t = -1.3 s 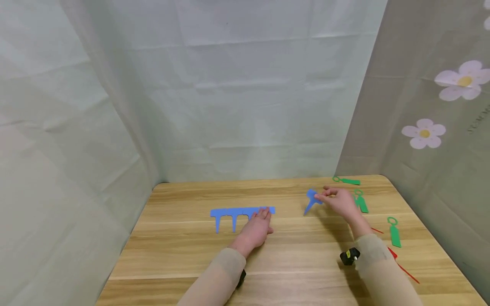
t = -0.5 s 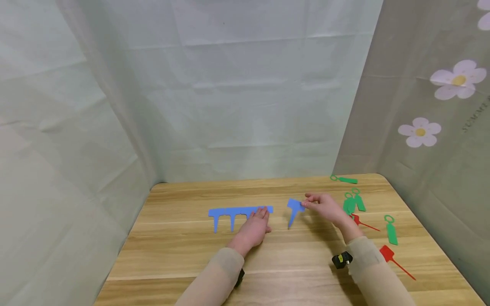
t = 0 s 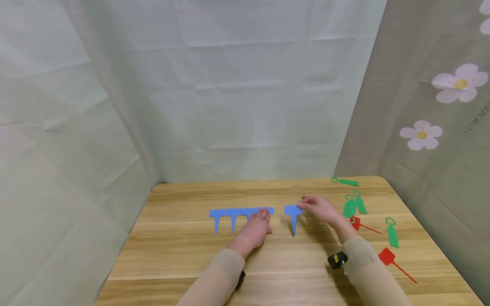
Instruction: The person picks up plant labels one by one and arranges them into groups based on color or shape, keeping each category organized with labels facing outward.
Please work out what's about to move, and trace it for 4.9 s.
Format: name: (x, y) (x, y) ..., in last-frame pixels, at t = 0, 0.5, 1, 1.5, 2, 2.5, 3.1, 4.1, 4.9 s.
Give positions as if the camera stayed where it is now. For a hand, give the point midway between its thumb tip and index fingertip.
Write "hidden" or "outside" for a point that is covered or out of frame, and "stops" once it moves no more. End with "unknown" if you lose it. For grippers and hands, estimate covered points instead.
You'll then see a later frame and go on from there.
blue T-shaped plant label: (293, 213) (288, 213) (285, 213) stops
right hand: (291, 207) (286, 206) (283, 207) stops

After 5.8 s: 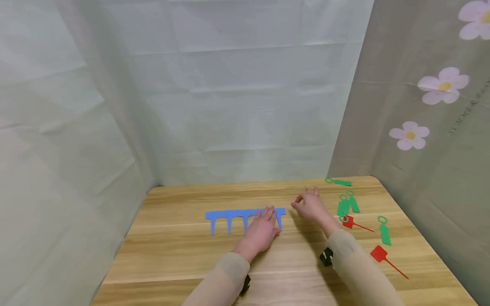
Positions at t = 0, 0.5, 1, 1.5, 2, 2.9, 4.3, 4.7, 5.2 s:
right hand: (287, 206) (301, 210) (303, 211) (303, 212) (334, 212) (346, 216) (328, 209) (333, 211) (340, 220)

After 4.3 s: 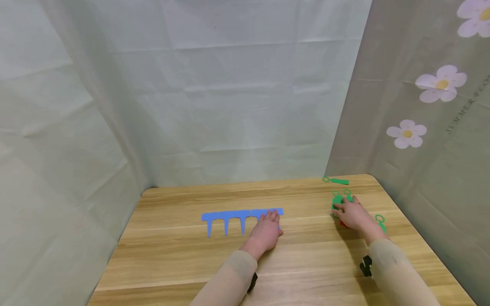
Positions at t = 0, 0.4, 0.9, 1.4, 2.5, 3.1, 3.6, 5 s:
red plant label with thin stake: (344, 224) (344, 224) (347, 220) (346, 220) (345, 219) (348, 226) hidden (291, 213)
right hand: (326, 208) (331, 211) (338, 220) (340, 223) stops

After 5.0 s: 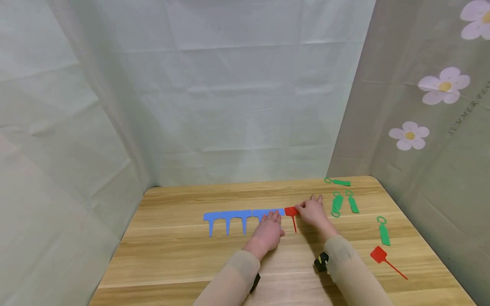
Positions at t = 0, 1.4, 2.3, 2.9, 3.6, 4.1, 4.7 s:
right hand: (291, 209) (290, 212) (294, 210) (307, 212) (329, 218) (351, 233) (370, 247)

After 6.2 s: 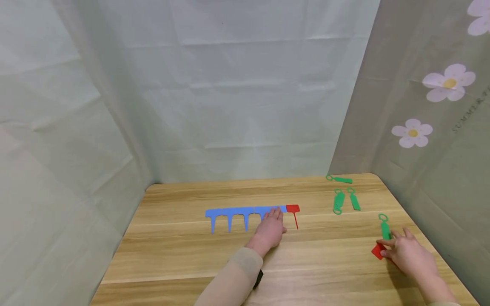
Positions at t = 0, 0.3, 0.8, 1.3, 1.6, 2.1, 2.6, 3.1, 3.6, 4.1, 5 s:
red plant label with thin stake: (380, 252) (379, 252) (379, 251) (378, 256) (369, 251) (344, 237) (328, 226) (319, 220) (312, 211) (307, 210) (306, 209)
right hand: (373, 248) (373, 249) (373, 249) (373, 250) (366, 243) (342, 233) (326, 223) (316, 216) (309, 207) (304, 205) (302, 205)

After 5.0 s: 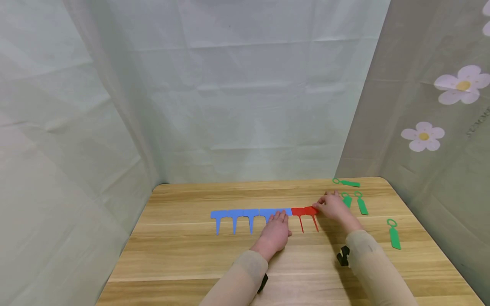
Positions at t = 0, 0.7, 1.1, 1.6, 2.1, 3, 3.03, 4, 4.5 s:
right hand: (308, 208) (308, 206) (307, 206) (307, 206) (312, 207) (341, 210) (341, 210) (337, 210) (343, 204)

